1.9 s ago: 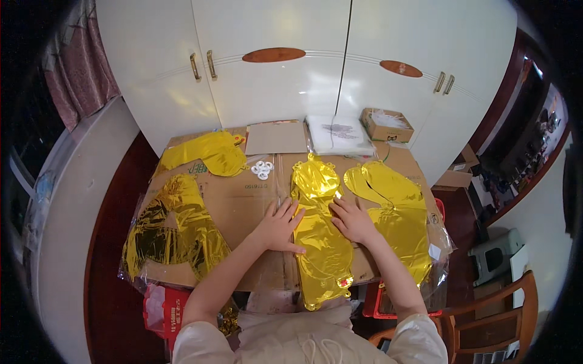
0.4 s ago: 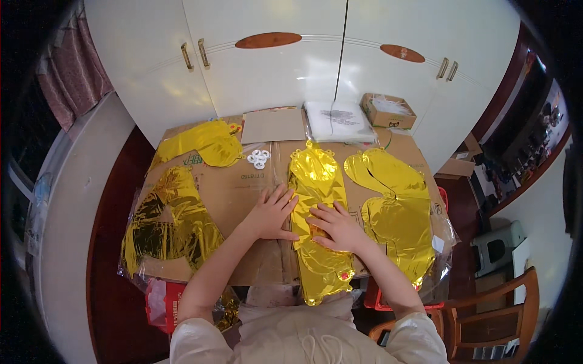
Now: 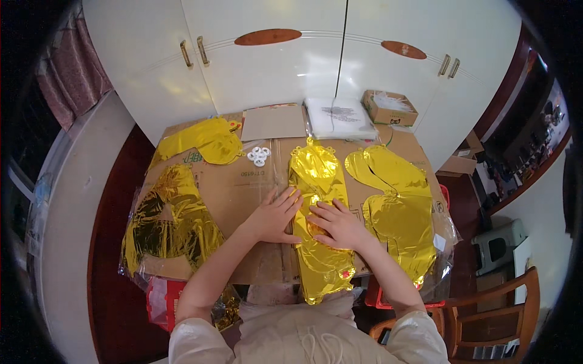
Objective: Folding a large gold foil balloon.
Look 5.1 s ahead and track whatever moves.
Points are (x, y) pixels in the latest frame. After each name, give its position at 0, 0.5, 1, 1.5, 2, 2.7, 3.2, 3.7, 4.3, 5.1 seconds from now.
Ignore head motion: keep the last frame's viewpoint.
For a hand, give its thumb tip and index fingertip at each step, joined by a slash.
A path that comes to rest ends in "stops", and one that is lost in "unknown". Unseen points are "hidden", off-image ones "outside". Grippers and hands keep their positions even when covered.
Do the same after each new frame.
long gold foil balloon: (321, 221) (320, 221) (319, 220) (319, 220) (320, 220) (322, 220) (321, 219) (319, 220) (320, 220) (322, 234)
left hand: (299, 243)/(297, 197) (298, 243)/(295, 199) (296, 204)/(290, 178) (296, 202)/(286, 168) (295, 213)/(287, 167) (296, 206)/(287, 166) (290, 188)/(288, 170) (290, 192)/(288, 172) (284, 223)/(291, 205) (283, 282)/(297, 249)
right hand: (316, 237)/(311, 217) (311, 244)/(303, 226) (311, 244)/(301, 231) (310, 244)/(300, 235) (305, 241)/(292, 231) (307, 257)/(293, 249) (307, 253)/(291, 242) (306, 256)/(290, 245) (320, 251)/(306, 238) (355, 279)/(342, 252)

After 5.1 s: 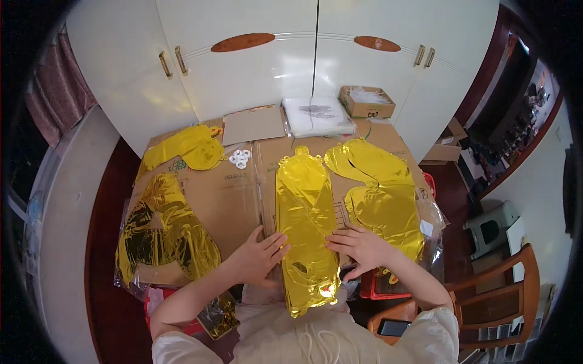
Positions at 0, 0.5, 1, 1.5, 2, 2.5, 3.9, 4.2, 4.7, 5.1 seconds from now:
long gold foil balloon: (307, 229) (305, 237) (305, 231) (300, 210) stops
left hand: (273, 279)/(284, 246) (281, 277)/(289, 263) (280, 254)/(286, 254) (283, 241)/(284, 248) (282, 241)/(277, 241) (278, 253)/(273, 247) (322, 282)/(310, 251) (327, 286)/(312, 250) (326, 286)/(314, 250) (324, 290)/(317, 252)
right hand: (344, 271)/(329, 245) (342, 266)/(330, 258) (333, 245)/(332, 240) (327, 233)/(335, 216) (332, 236)/(337, 227) (333, 236)/(337, 231) (338, 243)/(339, 241) stops

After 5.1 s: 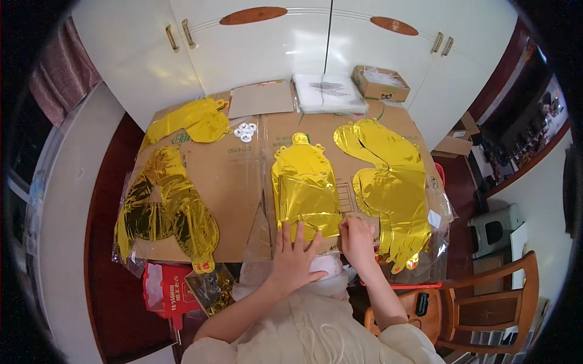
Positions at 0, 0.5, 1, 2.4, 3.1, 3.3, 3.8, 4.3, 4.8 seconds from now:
long gold foil balloon: (305, 190) (305, 190) (307, 190) (314, 198) (317, 193) (319, 187) (318, 210) (310, 216) (309, 217)
left hand: (324, 275)/(320, 234) (322, 275)/(319, 235) (313, 270)/(301, 229) (309, 258)/(314, 246) (280, 237)/(284, 224) (280, 224)/(283, 212) (291, 202)/(292, 181) (287, 207)/(292, 182) (288, 211)/(291, 185)
right hand: (342, 228)/(344, 225) (320, 253)/(326, 228) (322, 253)/(327, 230) (296, 174)/(295, 166) (311, 171)/(310, 162) (318, 164)/(315, 157) (337, 203)/(337, 208) (337, 187)/(336, 176) (310, 188)/(307, 166)

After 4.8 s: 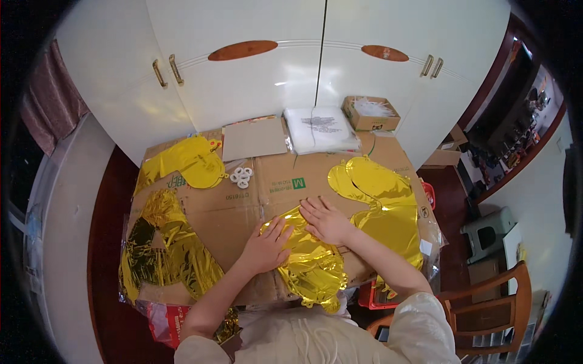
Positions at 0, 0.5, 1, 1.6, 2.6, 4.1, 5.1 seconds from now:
long gold foil balloon: (308, 256) (305, 253) (305, 258) (311, 267) (309, 250) (307, 233) (307, 237)
left hand: (288, 251)/(289, 227) (280, 267)/(279, 242) (286, 303)/(286, 274) (282, 283)/(282, 258) (295, 261)/(297, 231) (284, 256)/(289, 250) (285, 261)/(289, 253)
right hand: (307, 228)/(303, 207) (331, 237)/(323, 222) (346, 256)/(328, 247) (341, 244)/(331, 227) (321, 223)/(310, 207) (350, 251)/(334, 240) (344, 250)/(333, 242)

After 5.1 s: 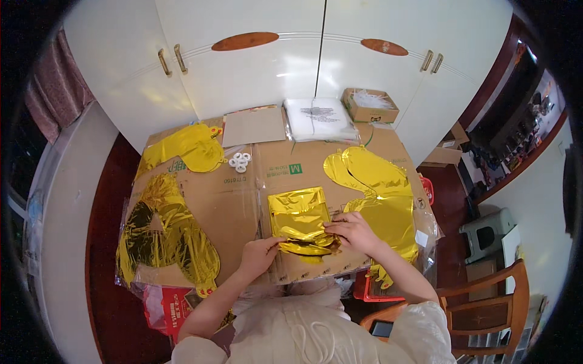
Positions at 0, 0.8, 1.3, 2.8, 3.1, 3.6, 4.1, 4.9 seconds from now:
long gold foil balloon: (302, 223) (299, 210) (299, 213) (303, 213) stops
left hand: (280, 246)/(284, 238) (278, 229)/(272, 233) (276, 227)/(271, 227) (275, 226)/(270, 225) (276, 226)/(268, 227) (276, 225)/(269, 226) (275, 228)/(272, 228) (281, 243)/(273, 228)
right hand: (338, 237)/(327, 229) (327, 224)/(330, 217) (327, 223)/(334, 215) (330, 222)/(337, 212) (332, 222)/(340, 209) (332, 225)/(339, 221) (332, 226)/(337, 223) (332, 237)/(343, 213)

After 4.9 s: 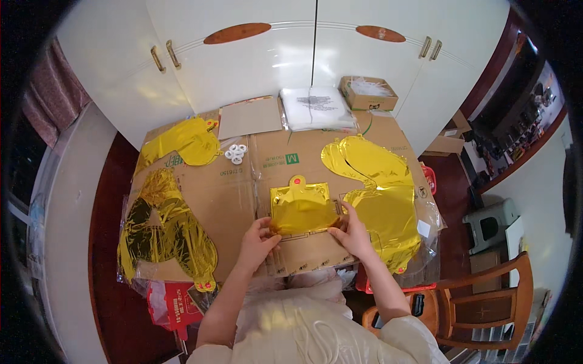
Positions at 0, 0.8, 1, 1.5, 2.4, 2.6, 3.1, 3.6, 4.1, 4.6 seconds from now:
long gold foil balloon: (302, 207) (303, 236) stops
left hand: (278, 235)/(271, 220) (274, 253)/(283, 244) (273, 253)/(281, 241) (260, 257)/(266, 241) (285, 274)/(277, 250) (282, 274)/(268, 251) (287, 279)/(274, 255) (282, 269)/(279, 245) (266, 226)/(271, 210) (266, 232)/(275, 216)
right hand: (331, 228)/(342, 203) (337, 246)/(328, 238) (338, 246)/(329, 237) (339, 251)/(331, 240) (300, 256)/(287, 242) (298, 256)/(283, 242) stops

